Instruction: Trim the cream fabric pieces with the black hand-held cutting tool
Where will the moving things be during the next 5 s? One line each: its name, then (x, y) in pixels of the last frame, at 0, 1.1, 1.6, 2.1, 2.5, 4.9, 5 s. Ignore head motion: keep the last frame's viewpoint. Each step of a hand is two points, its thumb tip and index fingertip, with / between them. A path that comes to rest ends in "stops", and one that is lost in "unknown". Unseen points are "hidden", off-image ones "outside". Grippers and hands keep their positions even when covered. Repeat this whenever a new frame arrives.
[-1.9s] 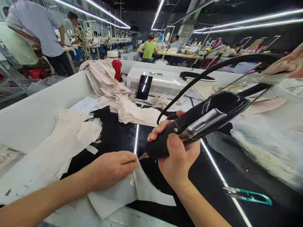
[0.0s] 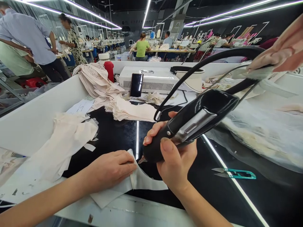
black hand-held cutting tool: (192, 124) (222, 134) (249, 156) (229, 146) (229, 146) (267, 136) (267, 136)
cream fabric piece: (125, 181) (125, 181) (121, 164) (121, 167) (123, 168) (121, 180) (121, 182)
left hand: (133, 170)/(136, 170) (130, 173)/(137, 169) (137, 181)/(142, 180) (137, 181)/(144, 182) (139, 182)/(146, 183) (138, 163)/(129, 153) (139, 165)/(130, 154)
right hand: (160, 135)/(167, 128) (179, 146)/(186, 126) (191, 166)/(200, 137) (179, 158)/(188, 145) (180, 156)/(186, 144) unknown

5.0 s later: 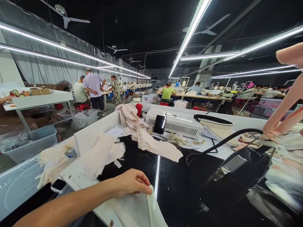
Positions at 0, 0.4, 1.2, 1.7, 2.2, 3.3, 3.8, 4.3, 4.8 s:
teal thread snips: hidden hidden (170, 209) (164, 206) (160, 202) (161, 207) (164, 210) (162, 213) (161, 215)
cream fabric piece: (137, 210) (139, 217) (143, 217) (144, 213) (145, 216) (144, 218) (146, 221) (144, 224) (143, 224)
left hand: (157, 197)/(148, 186) (164, 215)/(156, 201) (161, 195)/(154, 199) (161, 191)/(155, 196) (164, 194)/(155, 197) (164, 199)/(155, 201) (162, 203)/(157, 206) (158, 210)/(155, 211) (154, 211)/(152, 216)

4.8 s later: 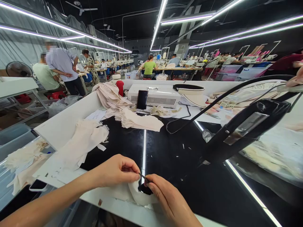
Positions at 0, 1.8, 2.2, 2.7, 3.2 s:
teal thread snips: (146, 180) (210, 176) hidden hidden hidden
cream fabric piece: (131, 192) (140, 165) (140, 143) (143, 121) (141, 125)
left hand: (140, 179)/(139, 182) (133, 141)/(132, 146) (133, 126)/(135, 135) (133, 108)/(131, 111) (128, 114)/(126, 117)
right hand: (149, 179)/(145, 191) (150, 161)/(140, 156) (133, 129)/(132, 134) (153, 113)/(154, 115) (149, 119)/(150, 116)

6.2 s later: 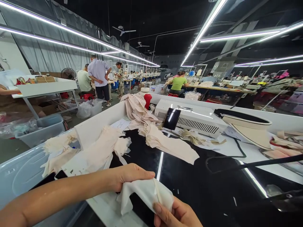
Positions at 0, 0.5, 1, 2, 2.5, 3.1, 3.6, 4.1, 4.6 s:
black hand-held cutting tool: (279, 208) (279, 208) (279, 208) (279, 208) (279, 208) outside outside outside outside
cream fabric piece: (144, 194) (155, 202) (154, 191) (146, 180) (143, 178) (142, 185) (141, 184) stops
left hand: (159, 174)/(150, 186) (170, 194)/(167, 197) (145, 172)/(146, 171) (156, 202)/(163, 195) (149, 199)/(157, 193) (158, 220)/(165, 206) outside outside (172, 221)/(170, 224)

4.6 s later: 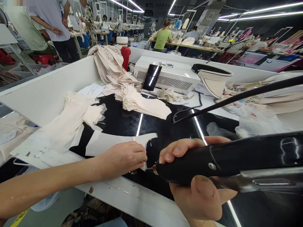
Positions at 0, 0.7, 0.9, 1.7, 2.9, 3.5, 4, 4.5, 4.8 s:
black hand-held cutting tool: (237, 162) (236, 162) (236, 162) (239, 160) (242, 154) (245, 155) (266, 131) (238, 130) (238, 129)
cream fabric piece: (118, 143) (118, 144) (118, 144) (118, 143) (118, 144) (118, 143) (112, 151) (108, 149) (107, 148)
left hand: (145, 163)/(143, 165) (141, 167)/(146, 169) (143, 169)/(145, 168) (141, 168)/(143, 166) (140, 169)/(142, 167) (138, 168)/(144, 165) (136, 175)/(140, 175) (149, 161)/(155, 158) (146, 160)/(151, 157)
right hand: (194, 170)/(206, 139) (194, 171)/(208, 139) (194, 169)/(209, 140) (192, 167)/(207, 139) (186, 155)/(202, 136) (186, 162)/(199, 140) (212, 139)/(224, 128) (192, 132)/(208, 126) (191, 133)/(205, 125)

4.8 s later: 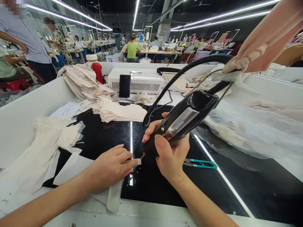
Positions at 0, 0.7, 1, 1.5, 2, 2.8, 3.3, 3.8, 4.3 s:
black hand-held cutting tool: (184, 120) (185, 121) (182, 120) (187, 123) (190, 122) (190, 124) (183, 125) (184, 124) (186, 125)
cream fabric piece: (90, 168) (90, 168) (90, 168) (90, 168) (89, 169) (96, 174) (89, 171) stops
left hand: (132, 168)/(137, 163) (133, 168)/(136, 162) (133, 167)/(136, 162) (132, 168)/(136, 162) (132, 171)/(137, 168) (148, 202)/(150, 202) (128, 170)/(136, 172) (121, 169)/(129, 170) (125, 172)/(133, 173)
right hand: (151, 132)/(162, 122) (152, 132)/(163, 123) (152, 131)/(163, 125) (154, 134)/(167, 125) (156, 133)/(168, 126) (157, 134)/(168, 127) (152, 135)/(164, 130) (155, 137)/(165, 128) (156, 137)/(166, 121)

